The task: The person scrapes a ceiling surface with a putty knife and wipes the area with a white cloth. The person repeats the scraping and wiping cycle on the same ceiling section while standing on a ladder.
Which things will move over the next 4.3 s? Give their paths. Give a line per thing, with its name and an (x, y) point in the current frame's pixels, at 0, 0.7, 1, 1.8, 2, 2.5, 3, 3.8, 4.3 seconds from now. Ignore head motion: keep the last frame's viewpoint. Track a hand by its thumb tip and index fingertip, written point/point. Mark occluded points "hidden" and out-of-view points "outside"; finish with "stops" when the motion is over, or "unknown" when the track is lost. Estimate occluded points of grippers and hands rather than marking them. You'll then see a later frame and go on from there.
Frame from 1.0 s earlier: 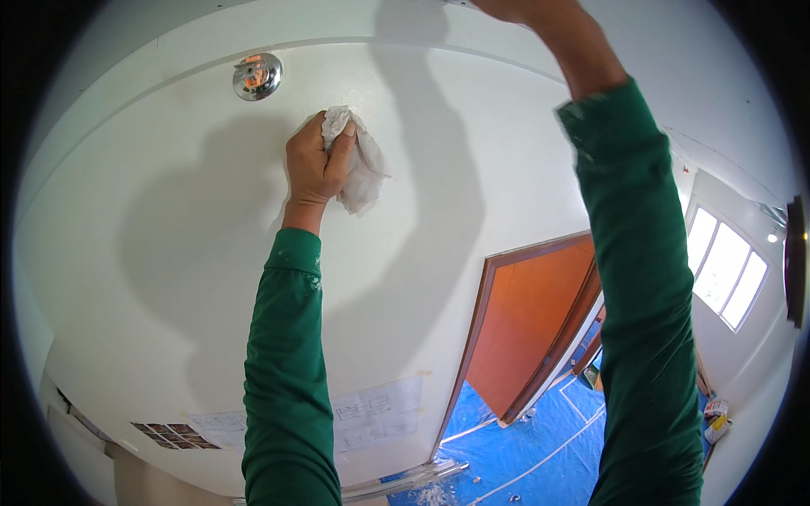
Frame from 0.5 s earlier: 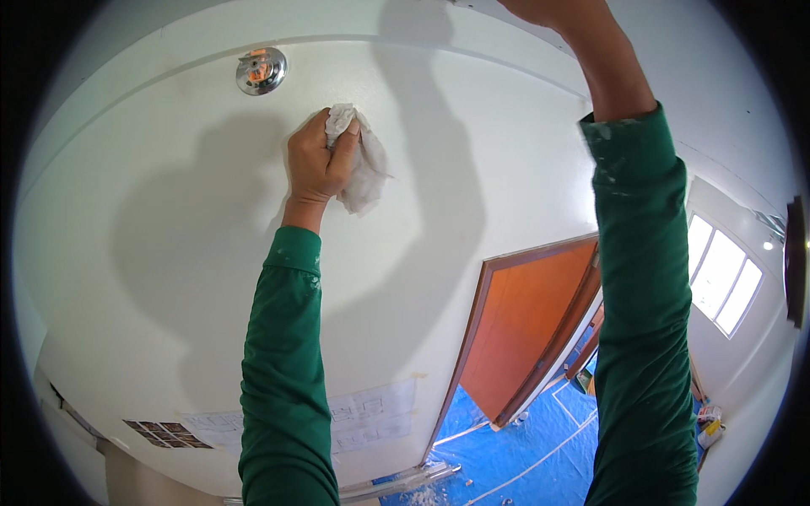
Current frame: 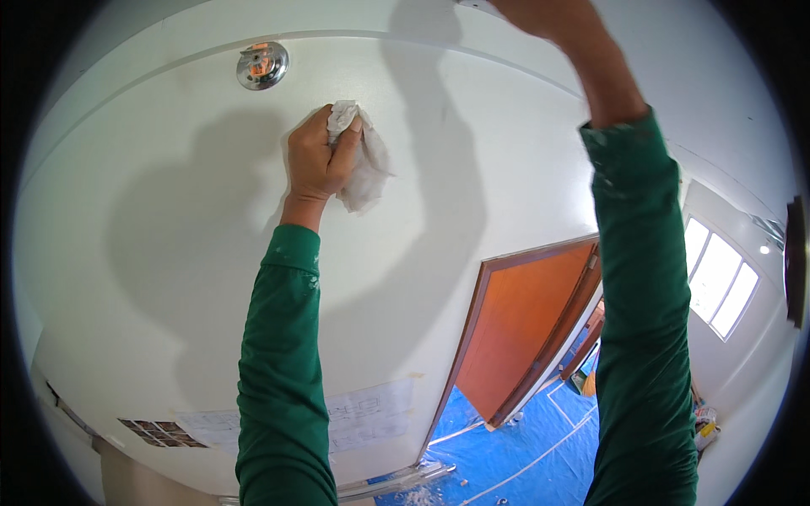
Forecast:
black-handled putty knife: hidden (479, 11) (551, 339) (419, 42) outside (524, 22) outside (477, 9) (506, 36)
right hand: outside/(513, 1) (497, 4)/outside (572, 356)/(569, 350) (447, 66)/(470, 57) (453, 9)/outside (549, 49)/(569, 43) (488, 14)/(506, 4) (511, 35)/(530, 28) (522, 63)/(539, 56)

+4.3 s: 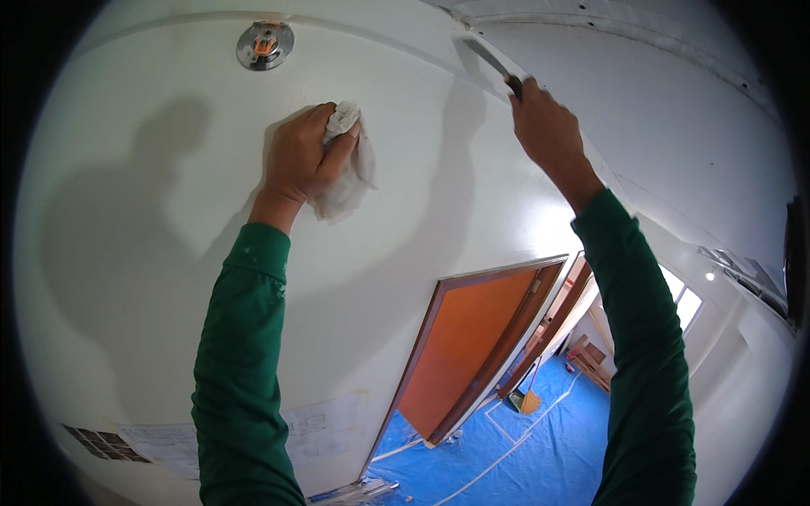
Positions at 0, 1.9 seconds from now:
white cloth: (347, 162) (315, 216)
black-handled putty knife: (500, 68) outside
left hand: (348, 124)/(343, 122) (343, 233)/(336, 225)
right hand: (510, 95)/(526, 91) outside

